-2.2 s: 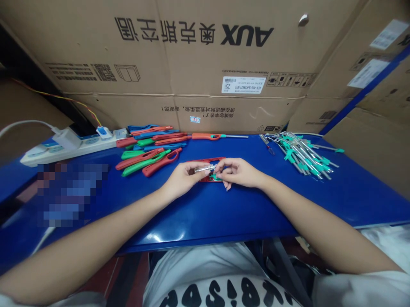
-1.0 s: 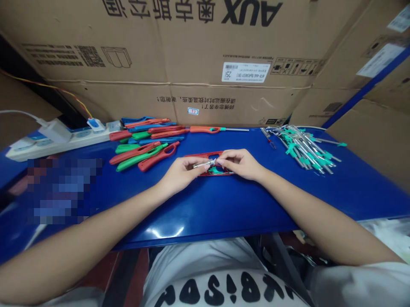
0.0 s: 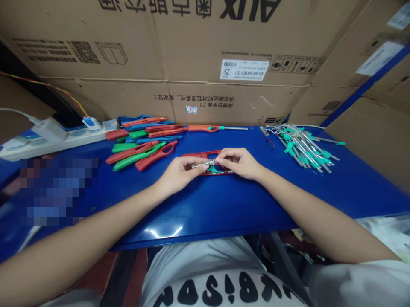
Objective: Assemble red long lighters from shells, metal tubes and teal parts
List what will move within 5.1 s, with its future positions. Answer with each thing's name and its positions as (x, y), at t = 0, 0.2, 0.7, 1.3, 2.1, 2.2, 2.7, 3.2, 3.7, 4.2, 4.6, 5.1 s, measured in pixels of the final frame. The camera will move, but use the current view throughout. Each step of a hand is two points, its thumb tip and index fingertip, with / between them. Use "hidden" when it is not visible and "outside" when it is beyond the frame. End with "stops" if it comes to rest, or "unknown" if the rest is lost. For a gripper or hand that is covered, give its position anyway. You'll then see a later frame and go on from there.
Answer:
clear lighter gas cartridge: (202, 165) (202, 164) (202, 164) (203, 165) (204, 167) (204, 167) (204, 166) (205, 166) (204, 166) (203, 170) stops
left hand: (212, 167)/(212, 164) (212, 167)/(212, 164) (212, 167)/(212, 163) (212, 168)/(212, 164) (211, 169)/(212, 166) (211, 169)/(213, 166) (211, 167)/(213, 163) (212, 169)/(212, 165) (212, 170)/(213, 167) (207, 172)/(205, 170) (206, 173)/(206, 170) (207, 175)/(209, 175)
right hand: (216, 162)/(216, 164) (216, 162)/(216, 165) (216, 162)/(216, 165) (216, 163)/(216, 166) (215, 163)/(215, 167) (215, 163)/(216, 167) (214, 163)/(217, 165) (214, 161)/(217, 164) (212, 160)/(215, 165) (222, 146)/(219, 153) (222, 147)/(218, 151) (213, 168)/(211, 159)

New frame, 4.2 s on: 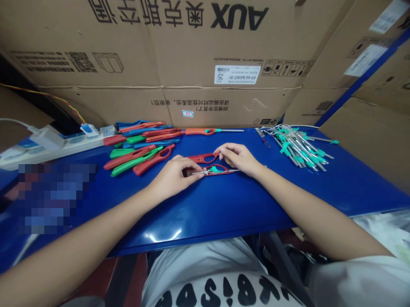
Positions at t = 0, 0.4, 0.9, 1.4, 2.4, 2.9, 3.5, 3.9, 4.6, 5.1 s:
left hand: (204, 174)/(202, 172) (203, 175)/(203, 173) (204, 178)/(207, 177) (204, 179)/(207, 177) (202, 178)/(206, 176) (208, 186)/(218, 178) (202, 181)/(216, 177) (200, 180)/(214, 176) (200, 176)/(212, 174) (196, 168)/(203, 159)
right hand: (218, 149)/(215, 155) (218, 149)/(214, 154) (210, 170)/(208, 162) (209, 175)/(208, 163) (221, 171)/(218, 169) (225, 174)/(221, 174) (228, 172)/(226, 173) (223, 172)/(225, 173) (219, 159)/(221, 159) (216, 158)/(214, 153)

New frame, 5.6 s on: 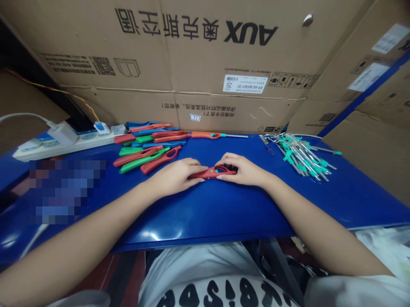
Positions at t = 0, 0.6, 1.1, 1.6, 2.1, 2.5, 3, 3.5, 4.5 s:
red lighter cover shell half: (210, 172) (210, 173) (210, 174) (210, 173) (210, 174) (211, 172) (211, 169) (210, 170) (202, 163)
left hand: (203, 179)/(208, 172) (202, 179)/(205, 174) (203, 180)/(205, 174) (204, 180)/(206, 173) (204, 180)/(207, 174) (200, 179)/(207, 171) (203, 174)/(206, 167) (205, 178)/(207, 169) (199, 167)/(200, 162)

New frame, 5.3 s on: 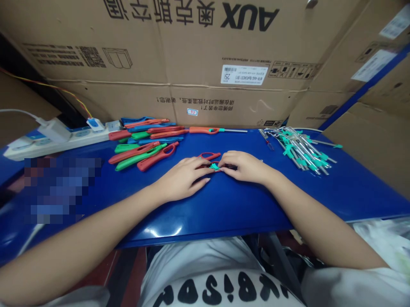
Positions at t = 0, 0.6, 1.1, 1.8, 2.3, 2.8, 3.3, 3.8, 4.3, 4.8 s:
right hand: (221, 169)/(219, 171) (225, 167)/(225, 168) (229, 171)/(224, 172) (230, 176)/(222, 177) (229, 177)/(221, 178) (229, 178)/(220, 178) (228, 178)/(220, 178) stops

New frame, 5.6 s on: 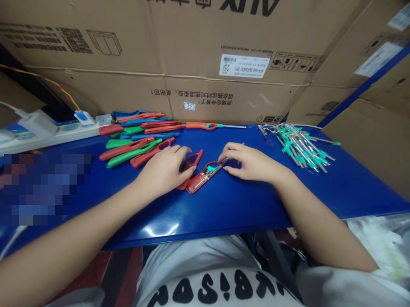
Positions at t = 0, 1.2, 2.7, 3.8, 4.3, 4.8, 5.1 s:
red lighter body with metal tube and teal parts: (205, 176) (211, 175) (209, 175) (208, 162) (204, 165) stops
red lighter cover shell half: (189, 169) (206, 165) (207, 173) (207, 160) (203, 163) stops
left hand: (194, 167)/(192, 156) (205, 173)/(208, 162) (200, 180)/(202, 174) (199, 166)/(197, 163) (207, 164)/(199, 174) (204, 157)/(204, 169) (204, 171)/(203, 166)
right hand: (227, 168)/(219, 164) (228, 167)/(230, 161) (231, 174)/(231, 172) (221, 164)/(226, 161) (218, 168)/(210, 157) (222, 161)/(214, 161) (217, 164)/(212, 161)

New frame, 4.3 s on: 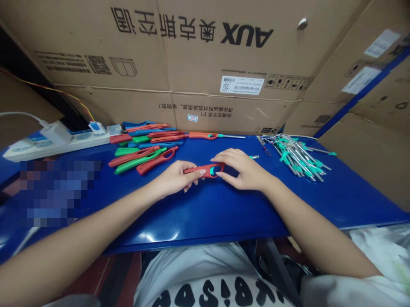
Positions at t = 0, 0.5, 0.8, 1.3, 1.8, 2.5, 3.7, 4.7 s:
red lighter body with metal tube and teal parts: (206, 172) (206, 171) (207, 171) (209, 170) (205, 164) (205, 170) (212, 167) (208, 168)
left hand: (208, 172)/(201, 180) (206, 165)/(206, 176) (206, 178)/(205, 173) (204, 177)/(204, 170) (198, 170)/(196, 163) (204, 176)/(205, 175) (200, 173)/(203, 164) (190, 174)/(193, 164)
right hand: (219, 175)/(212, 165) (223, 169)/(215, 169) (218, 171)/(213, 169) (221, 168)/(219, 166) (237, 158)/(235, 157) (221, 170)/(221, 168) (231, 167)/(231, 166) (254, 133)/(249, 132)

